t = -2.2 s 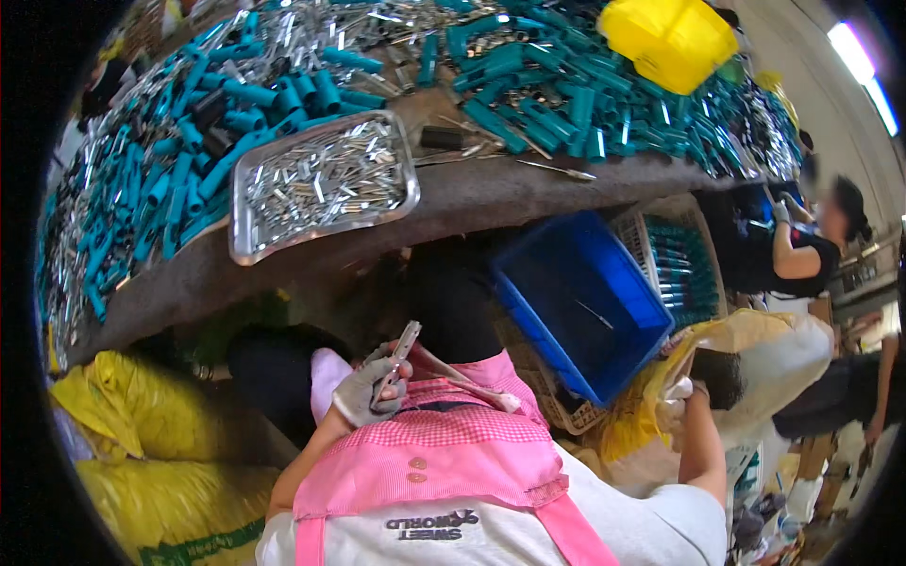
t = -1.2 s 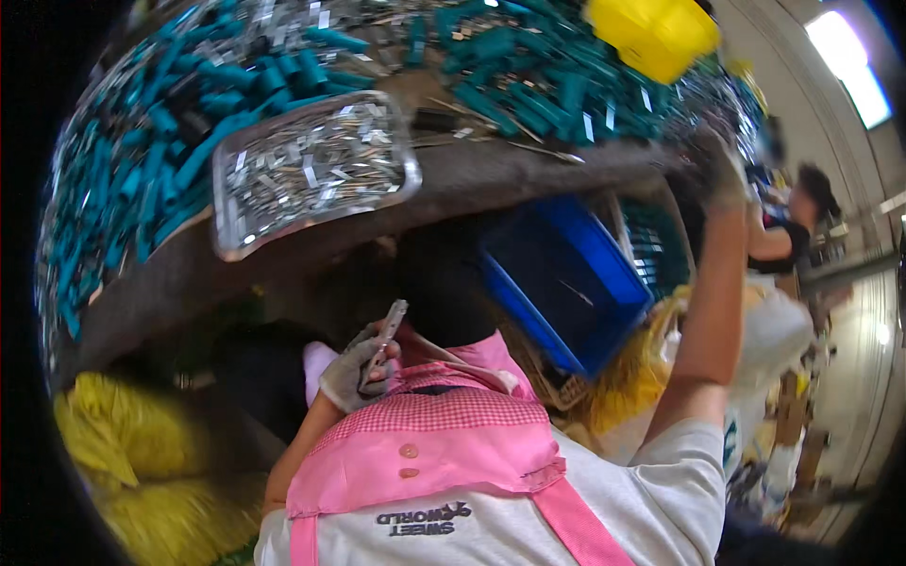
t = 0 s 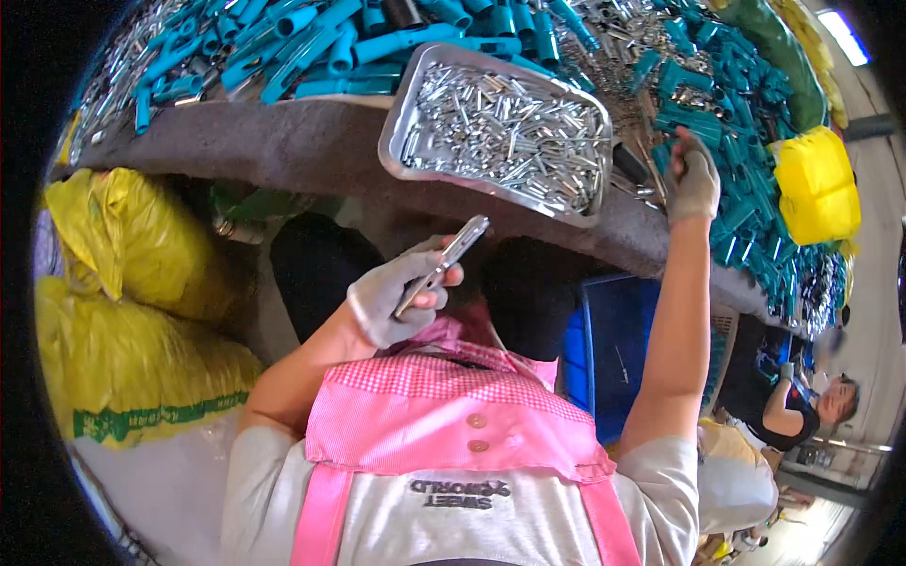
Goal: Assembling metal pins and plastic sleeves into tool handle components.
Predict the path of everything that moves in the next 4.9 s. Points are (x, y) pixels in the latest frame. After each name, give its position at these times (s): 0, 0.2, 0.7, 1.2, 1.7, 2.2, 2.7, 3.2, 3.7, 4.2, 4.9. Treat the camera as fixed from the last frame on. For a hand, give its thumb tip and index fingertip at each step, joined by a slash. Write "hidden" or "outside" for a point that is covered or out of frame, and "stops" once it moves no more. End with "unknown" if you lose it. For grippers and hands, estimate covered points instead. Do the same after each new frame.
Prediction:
steel tube mechanism: (443, 265) (454, 275) (488, 292) (475, 277) (462, 290) (436, 328) (413, 347) hidden hidden hidden hidden
teal slotted plastic sleeve: (662, 161) (662, 161) (662, 161) (661, 172) (630, 228) (515, 306) (475, 328) (458, 274) (447, 254) (463, 263) (455, 263)
left hand: (435, 261)/(449, 247) (448, 266)/(464, 252) (478, 301)/(484, 285) (464, 280)/(470, 270) (460, 281)/(472, 279) (462, 311)/(478, 306) (464, 307)/(479, 323) (434, 274)/(455, 271) (420, 256)/(444, 257) (441, 272)/(456, 261) (445, 331)/(430, 255)
right hand: (683, 150)/(677, 129) (623, 193)/(609, 176) (520, 254)/(507, 253) (663, 200)/(677, 177) (671, 244)/(661, 222) (553, 285)/(532, 295) (517, 304)/(504, 307) (528, 210)/(525, 196) (539, 187)/(533, 174) (473, 285)/(479, 278) (457, 269)/(452, 249)

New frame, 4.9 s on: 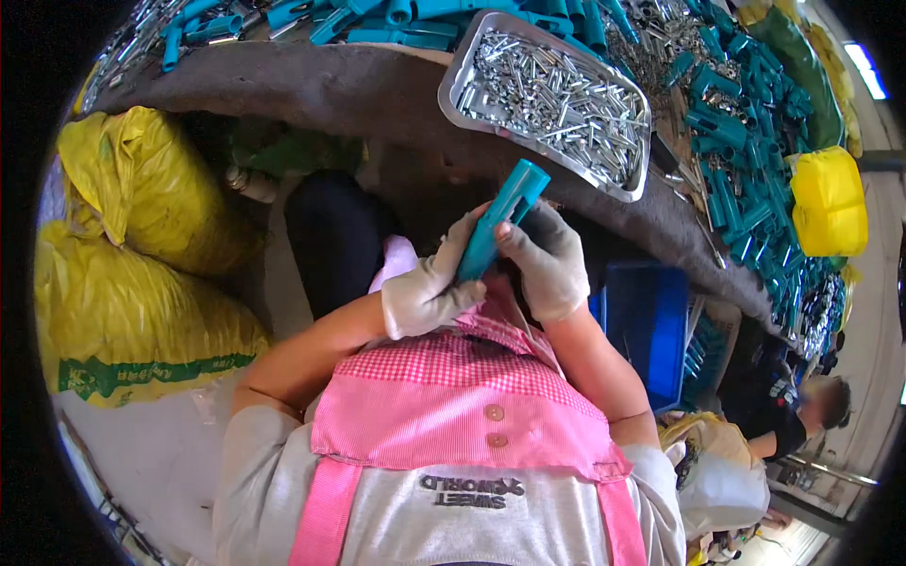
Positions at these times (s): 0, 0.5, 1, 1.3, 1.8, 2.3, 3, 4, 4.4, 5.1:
steel tube mechanism: hidden (411, 267) (429, 267) (437, 272) (424, 273) (413, 274) (411, 285) (456, 291) (476, 252) (471, 295)
teal slotted plastic sleeve: (501, 218) (428, 175) (456, 172) (476, 181) (461, 171) (426, 177) (435, 177) (488, 199) (463, 147) (521, 216)
left hand: (484, 286)/(481, 205) (407, 177)/(433, 180) (436, 165)/(471, 177) (456, 176)/(480, 183) (464, 201)/(472, 184) (410, 162)/(449, 180) (410, 164)/(460, 158) (468, 187)/(498, 193) (445, 131)/(482, 138) (518, 213)/(523, 218)
right hand: (507, 222)/(500, 204) (539, 105)/(547, 95) (519, 158)/(518, 147) (487, 206)/(495, 187) (516, 137)/(517, 133) (518, 90)/(519, 80) (509, 165)/(511, 154) (456, 295)/(448, 254) (507, 264)/(501, 217) (669, 155)/(684, 131)

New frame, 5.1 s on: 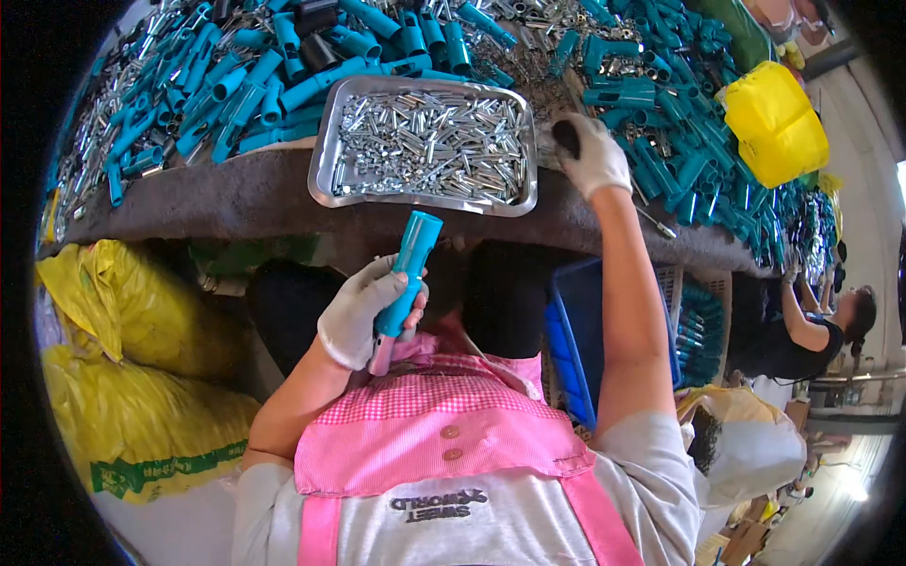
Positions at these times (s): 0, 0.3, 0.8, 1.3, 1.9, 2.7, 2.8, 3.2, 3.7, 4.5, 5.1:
teal slotted plastic sleeve: (406, 272) (438, 264) (422, 286) (427, 282) (427, 291) (243, 316) (232, 334) (240, 356) (224, 331) (301, 266) (269, 218)
black grip sleeve: (566, 137) (551, 208) (476, 268) (483, 256) (452, 287) (239, 313) (227, 329) (237, 353) (221, 328) (298, 271) (269, 218)
metal coil spring: hidden hidden hidden hidden hidden hidden hidden hidden hidden (313, 231) (233, 196)
left hand: (398, 271)/(414, 270) (432, 295)/(422, 265) (436, 304)/(426, 265) (436, 302)/(423, 266) (437, 313)/(444, 259) (262, 325)/(237, 308) (246, 338)/(227, 322) (248, 360)/(243, 349) (234, 337)/(226, 325) (323, 286)/(308, 257) (294, 220)/(282, 214)
right hand: (563, 146)/(571, 114) (569, 216)/(564, 170) (495, 292)/(498, 238) (526, 270)/(509, 219) (461, 288)/(461, 254) (280, 279)/(280, 260) (249, 292)/(251, 273) (141, 179)/(138, 176) (128, 162)/(131, 151) (444, 120)/(413, 82) (569, 17)/(584, 7)

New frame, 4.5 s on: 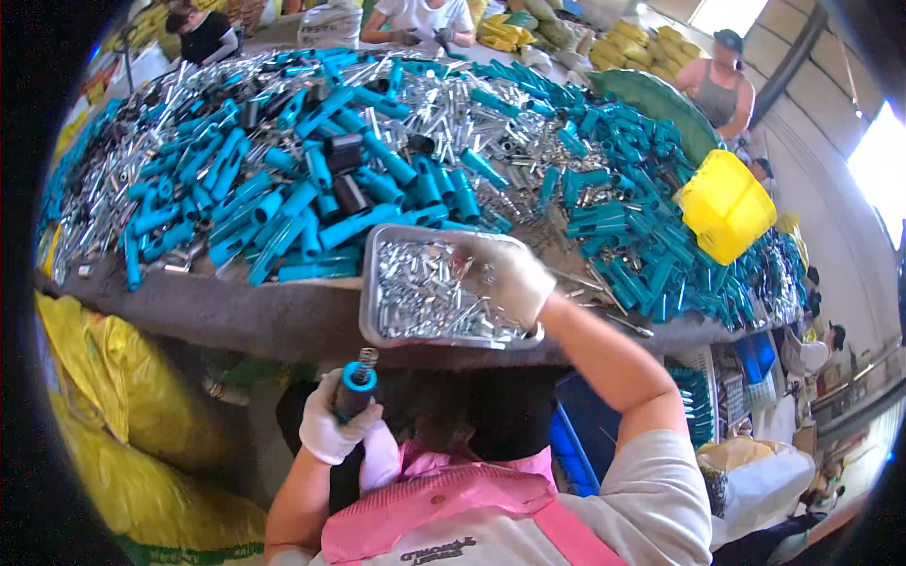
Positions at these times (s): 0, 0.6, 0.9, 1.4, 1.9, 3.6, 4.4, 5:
steel tube mechanism: hidden hidden hidden hidden hidden hidden (298, 411) (325, 313)
teal slotted plastic sleeve: (355, 389) (324, 342) (323, 348) (385, 417) (394, 486) hidden hidden (365, 356)
black grip sleeve: (354, 393) (324, 342) (323, 348) (396, 406) (415, 474) (394, 443) (427, 424) (413, 400)
metal coil spring: (367, 359) (289, 316) (342, 343) (435, 382) (448, 455) hidden hidden hidden
teal pistol-grip handle: hidden (552, 135) (538, 177) (499, 353) (490, 431) (464, 418) (490, 440) (466, 440)
left hand: (378, 407)/(360, 381) (353, 349)/(330, 339) (349, 353)/(326, 335) (400, 426)/(386, 396) (423, 498)/(410, 469) (410, 454)/(392, 430) (393, 426)/(404, 410) (365, 323)/(371, 324)
right hand: (481, 271)/(457, 237) (560, 152)/(571, 139) (551, 196)/(556, 178) (520, 377)/(501, 350) (515, 451)/(496, 424) (520, 443)/(480, 420) (484, 416)/(454, 433) (480, 450)/(435, 412)

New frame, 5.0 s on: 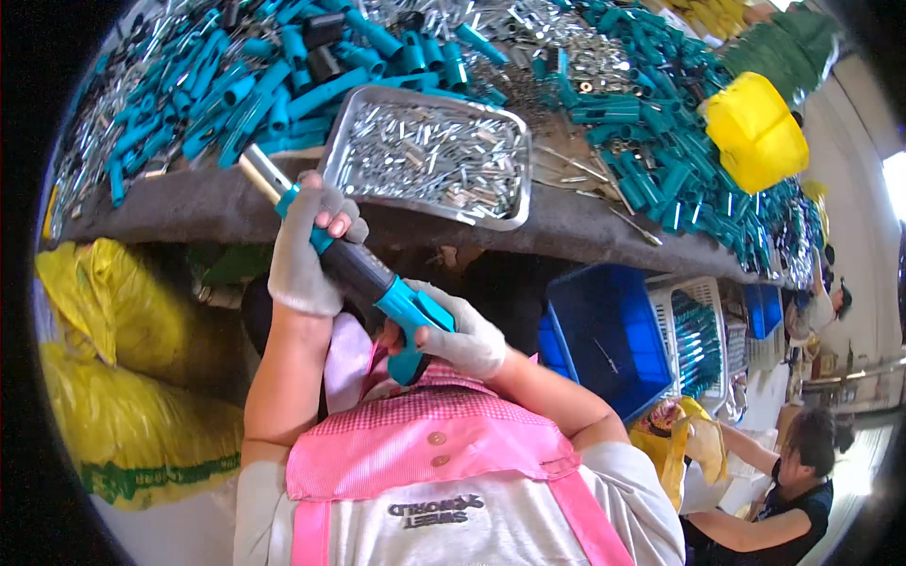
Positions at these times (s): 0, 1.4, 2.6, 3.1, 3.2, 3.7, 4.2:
steel tube mechanism: (265, 174) (435, 267) (411, 298) (405, 309) (397, 308) (391, 317) (383, 319)
teal slotted plastic sleeve: (306, 219) (393, 293) (372, 315) (362, 323) (360, 325) (354, 333) (345, 336)
teal pistol-grip handle: (416, 323) (304, 331) (240, 336) (231, 338) (231, 342) (227, 349) (229, 362)
threaded steel nozzle: hidden (477, 229) (451, 287) (443, 302) (440, 298) (432, 304) (425, 302)
left hand: (306, 181)/(316, 184) (413, 300)/(424, 277) (386, 322)/(387, 288) (378, 329)/(377, 301) (375, 330)/(374, 302) (369, 338)/(369, 308) (364, 342)/(360, 315)
right hand: (428, 335)/(392, 290) (477, 243)/(466, 218) (453, 288)/(439, 269) (438, 301)/(424, 290) (434, 300)/(417, 283) (426, 311)/(412, 279) (424, 310)/(414, 293)

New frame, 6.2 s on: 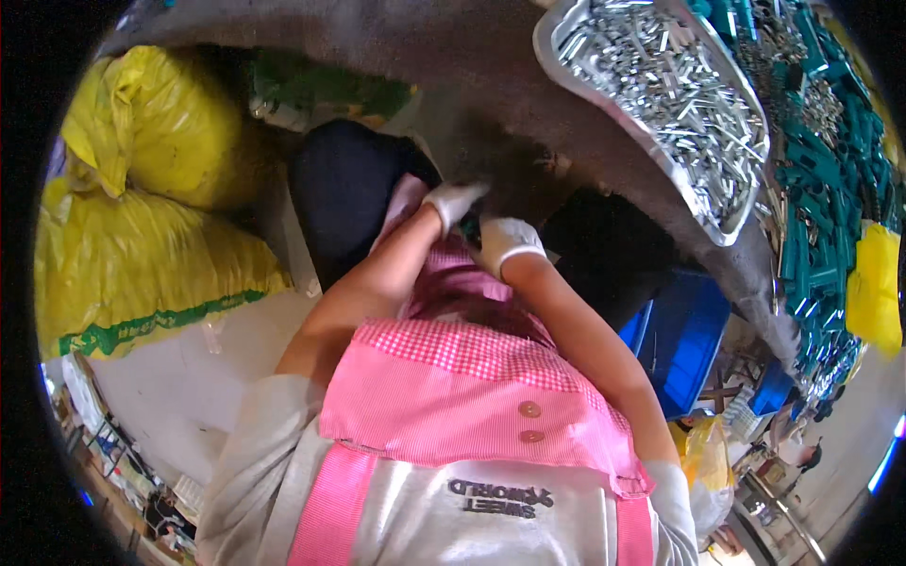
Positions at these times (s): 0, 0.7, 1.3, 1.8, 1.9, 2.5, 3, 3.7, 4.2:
left hand: (488, 216)/(487, 214) (482, 197)/(469, 204) (467, 196)/(462, 194) (473, 202)/(464, 208) (475, 201)/(467, 210) (456, 198)/(454, 201) (468, 195)/(458, 205) (483, 196)/(468, 202) (433, 198)/(430, 186)
right hand: (479, 253)/(492, 231) (486, 254)/(493, 247) (500, 241)/(497, 234) (498, 243)/(498, 240) (495, 246)/(497, 243) (489, 236)/(490, 233) (484, 244)/(487, 241) (479, 251)/(485, 249) (519, 289)/(523, 248)

